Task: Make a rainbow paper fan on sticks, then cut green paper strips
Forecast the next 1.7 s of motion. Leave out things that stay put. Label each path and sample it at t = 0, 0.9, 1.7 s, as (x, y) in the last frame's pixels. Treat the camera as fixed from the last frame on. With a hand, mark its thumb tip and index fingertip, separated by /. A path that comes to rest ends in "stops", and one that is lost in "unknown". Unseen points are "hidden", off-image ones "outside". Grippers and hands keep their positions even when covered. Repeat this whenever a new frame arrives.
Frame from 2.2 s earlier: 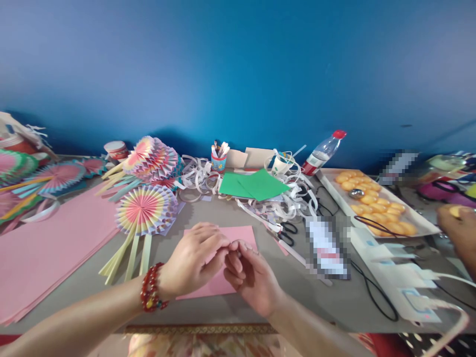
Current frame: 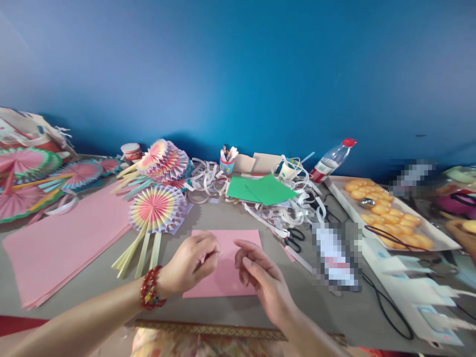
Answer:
left hand: (218, 251)/(214, 264) (214, 282)/(223, 257) (206, 290)/(215, 281)
right hand: (245, 259)/(236, 245) (238, 286)/(234, 258) (242, 285)/(237, 277)

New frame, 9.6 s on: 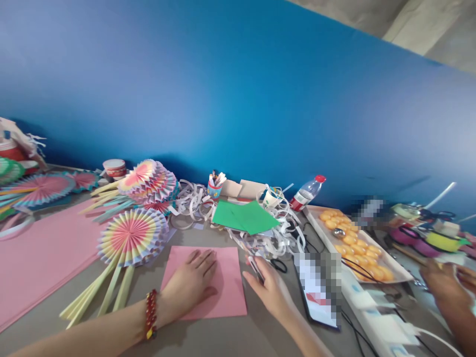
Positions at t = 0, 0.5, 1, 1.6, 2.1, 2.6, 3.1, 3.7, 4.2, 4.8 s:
pink paper sheet: (207, 283) (205, 282) (205, 282) (206, 283) (206, 280) (202, 277) (204, 271) stops
long thin knife: (257, 271) (241, 265) (254, 264) (252, 293) (258, 308) (256, 312) (259, 305) (257, 310) (251, 313) (242, 313)
left hand: (216, 289)/(218, 264) (217, 286)/(220, 260) (212, 279)/(219, 259) (202, 275)/(214, 256) (207, 269)/(215, 249) (224, 322)/(238, 297) (230, 333)/(246, 298) (228, 355)/(246, 298) (228, 356)/(246, 299) outside/(246, 295)
right hand: (248, 271)/(247, 260) (238, 270)/(232, 252) (261, 272)/(253, 267) (266, 301)/(256, 292) (265, 310)/(256, 304) (265, 319)/(253, 308) (270, 313)/(252, 299) (270, 317)/(254, 303) (261, 319)/(251, 306) (254, 321)/(242, 313)

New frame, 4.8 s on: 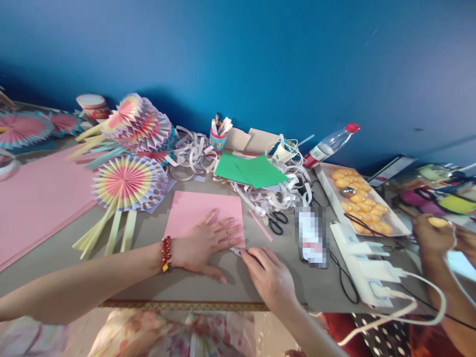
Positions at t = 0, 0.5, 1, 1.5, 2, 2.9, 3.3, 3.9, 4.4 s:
pink paper sheet: (206, 219) (209, 219) (210, 219) (211, 219) (211, 219) (213, 218) (213, 218) (208, 227) (204, 240)
long thin knife: (241, 253) (239, 253) (226, 254) (210, 254) (200, 256) (171, 259) (128, 308) (300, 263) (300, 263)
left hand: (226, 284)/(246, 240) (212, 242)/(227, 221) unknown
right hand: (252, 259)/(241, 252) (253, 259)/(241, 253) (240, 260)/(231, 254) (224, 260)/(215, 254) (216, 259)/(207, 253) (193, 256)/(185, 252) (160, 295)/(155, 288) (236, 255)/(233, 235) (245, 241)/(228, 235)

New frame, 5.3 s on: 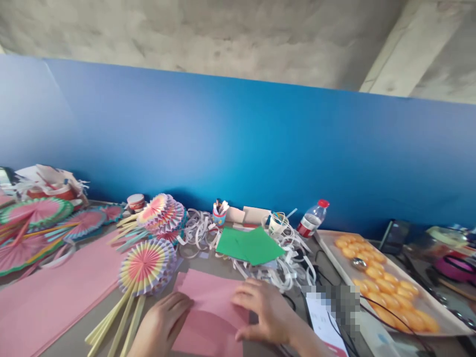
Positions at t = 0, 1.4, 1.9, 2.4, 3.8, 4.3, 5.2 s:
pink paper sheet: (210, 332) (205, 315) (203, 315) (211, 330) (218, 293) (214, 281) (214, 281)
pink paper half sheet: (210, 295) (57, 294) (85, 289) stops
green paper square: (259, 246) (259, 246) (259, 246) (259, 246) (248, 259) (209, 314) (208, 324)
left hand: (187, 312)/(196, 308) (41, 328)/(39, 318) (133, 311)/(142, 294) (188, 347)/(196, 298) (199, 299)/(205, 274) (185, 341)/(193, 335) outside
right hand: (237, 344)/(233, 299) outside/(225, 321) outside/(227, 333) outside/(237, 353) (281, 293)/(276, 284) (236, 352)/(227, 348) outside

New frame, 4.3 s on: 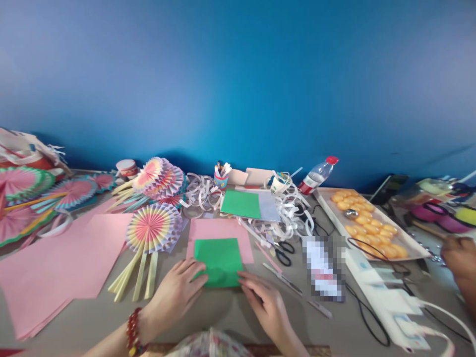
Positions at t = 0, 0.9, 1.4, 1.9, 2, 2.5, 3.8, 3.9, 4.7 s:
green paper square: (219, 262) (218, 269) (217, 279) (218, 280) (216, 280) (216, 280) (218, 278) stops
left hand: (202, 284)/(208, 279) (192, 299)/(198, 296) (199, 291)/(211, 290) (193, 289)/(201, 286) (191, 286)/(200, 283) (195, 310)/(201, 314) (193, 297)/(190, 304) (193, 297)/(190, 304) (206, 348)/(218, 315)
right hand: (248, 287)/(239, 286) (248, 298)/(238, 298) (236, 308)/(228, 300) (242, 298)/(233, 297) (243, 301)/(233, 300) (231, 318)/(225, 315) (239, 298)/(244, 307) stops

